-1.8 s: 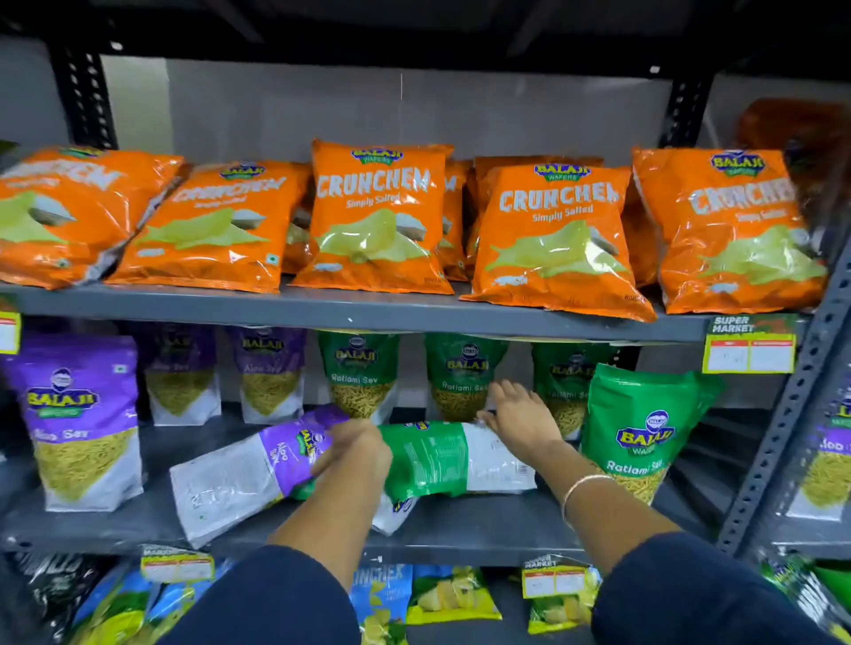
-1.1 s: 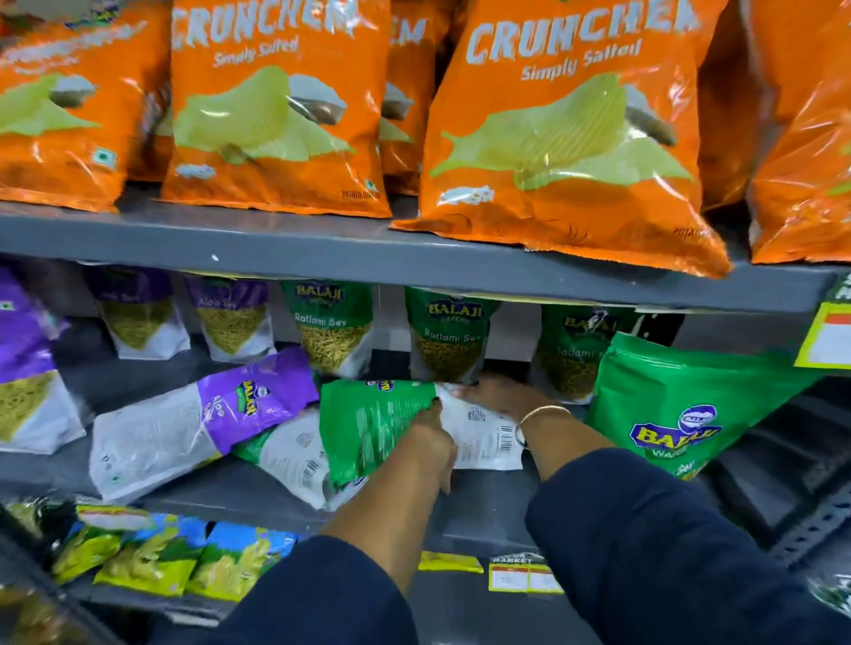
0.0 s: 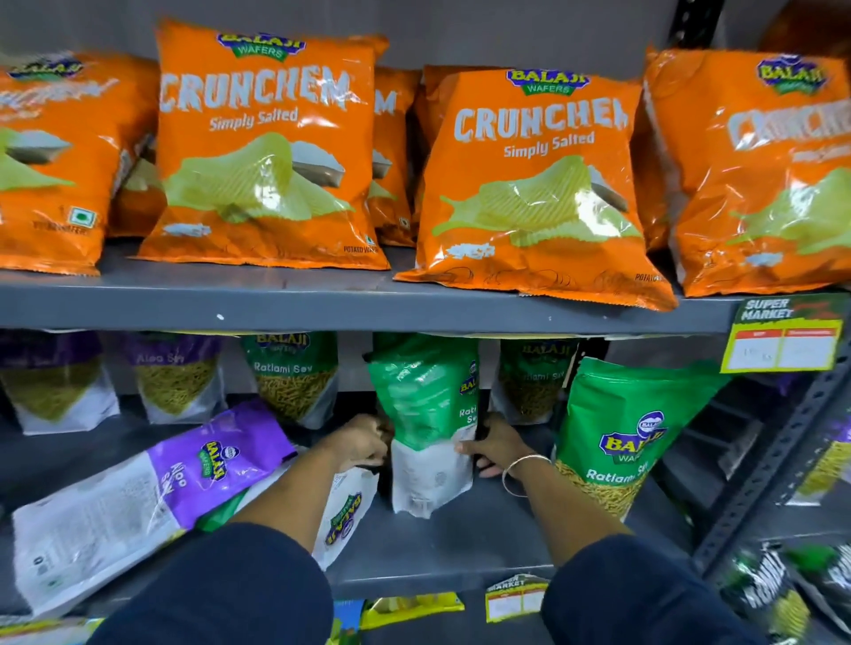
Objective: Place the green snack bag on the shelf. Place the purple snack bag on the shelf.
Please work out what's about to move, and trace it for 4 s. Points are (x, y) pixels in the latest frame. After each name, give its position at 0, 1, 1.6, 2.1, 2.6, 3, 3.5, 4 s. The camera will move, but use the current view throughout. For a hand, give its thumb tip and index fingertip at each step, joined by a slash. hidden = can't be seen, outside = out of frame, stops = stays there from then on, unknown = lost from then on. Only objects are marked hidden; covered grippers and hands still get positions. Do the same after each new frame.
green Ratlami Sev snack bag: (428, 423) (463, 415) (471, 410) stops
green Ratlami Sev snack bag: (326, 509) (326, 509) (326, 509) (256, 510) (255, 489) (277, 429) (278, 433) (299, 430)
purple Aloo Sev snack bag: (153, 503) (153, 503) (154, 502) (60, 492) stops
left hand: (391, 463)/(396, 435) (439, 441)/(423, 409) (275, 425)/(262, 436) (248, 500)/(238, 514) (254, 468)/(239, 474) (282, 440)/(272, 411) (261, 456)/(271, 425) (283, 463)/(268, 410)
right hand: (453, 450)/(466, 431) (473, 458)/(488, 424) (367, 461)/(385, 469) (290, 471)/(329, 464) (301, 470)/(334, 445) (322, 469)/(360, 413) (321, 481)/(355, 451) (335, 473)/(365, 428)

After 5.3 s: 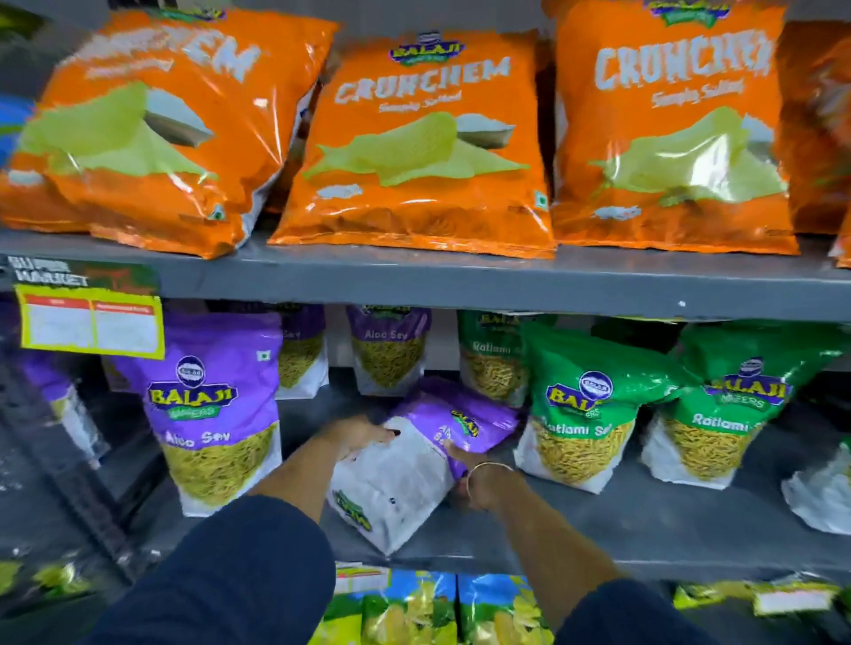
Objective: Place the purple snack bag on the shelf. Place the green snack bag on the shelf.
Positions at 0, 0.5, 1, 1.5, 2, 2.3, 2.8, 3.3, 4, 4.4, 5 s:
purple Aloo Sev snack bag: (415, 459) (408, 403) (403, 409) (429, 404) (434, 402) (432, 402) (425, 408) (389, 423) (380, 419) stops
left hand: (397, 438)/(372, 440) (390, 437)/(379, 407) (370, 444)/(374, 419) (404, 442)/(392, 389) (410, 452)/(410, 413) (409, 452)/(405, 416) (394, 468)/(389, 422) (368, 478)/(365, 446) (363, 479)/(351, 445) unknown
right hand: (435, 444)/(440, 459) (425, 418)/(436, 387) (431, 429)/(445, 416) (442, 462)/(451, 415) (443, 459)/(462, 408) (441, 456)/(461, 410) (424, 467)/(449, 420) (431, 351)/(430, 343) (397, 493)/(413, 435) (435, 500)/(449, 474) (577, 475)/(593, 436)

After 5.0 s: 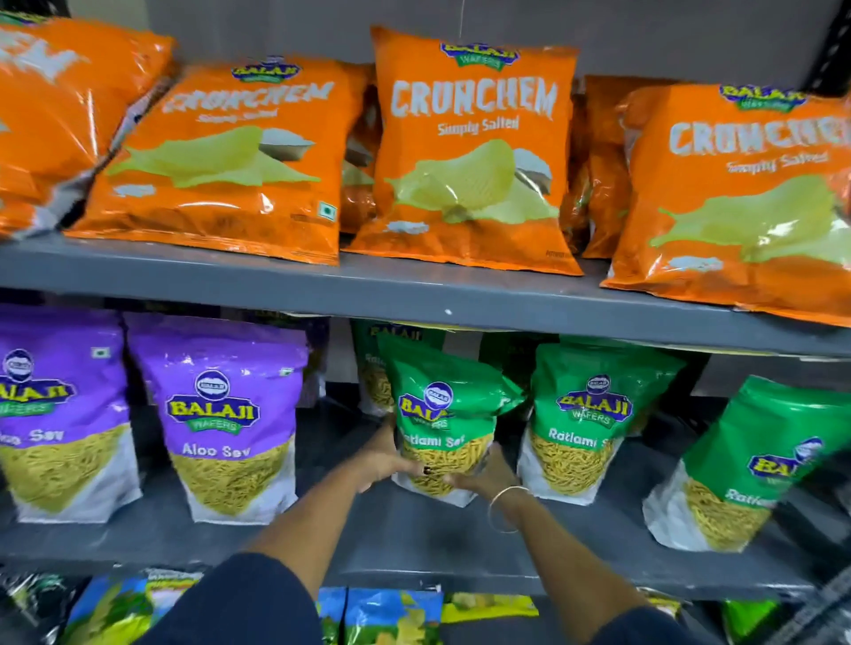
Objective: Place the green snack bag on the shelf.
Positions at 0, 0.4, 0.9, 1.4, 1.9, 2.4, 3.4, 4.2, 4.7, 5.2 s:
green Ratlami Sev snack bag: (585, 422) (585, 422) (585, 422) (585, 422) (581, 419) (560, 431) (544, 437) (556, 442) (570, 441) (579, 440)
green Ratlami Sev snack bag: (443, 420) (405, 440) (404, 437) (394, 436) stops
left hand: (424, 478)/(406, 425) (411, 503)/(370, 445) (400, 514)/(366, 450) (378, 511)/(342, 465) (531, 483)/(506, 460) (587, 495)/(518, 441) (541, 494)/(501, 449) (539, 513)/(503, 449) (555, 524)/(509, 467) (376, 511)/(345, 472)
right hand: (436, 485)/(464, 448) (431, 393)/(443, 379) (421, 509)/(435, 461) (406, 511)/(437, 468) (585, 477)/(637, 459) (579, 460)/(570, 433) (642, 443)/(635, 441) (572, 522)/(573, 458) (587, 538)/(593, 525) (428, 501)/(452, 451)

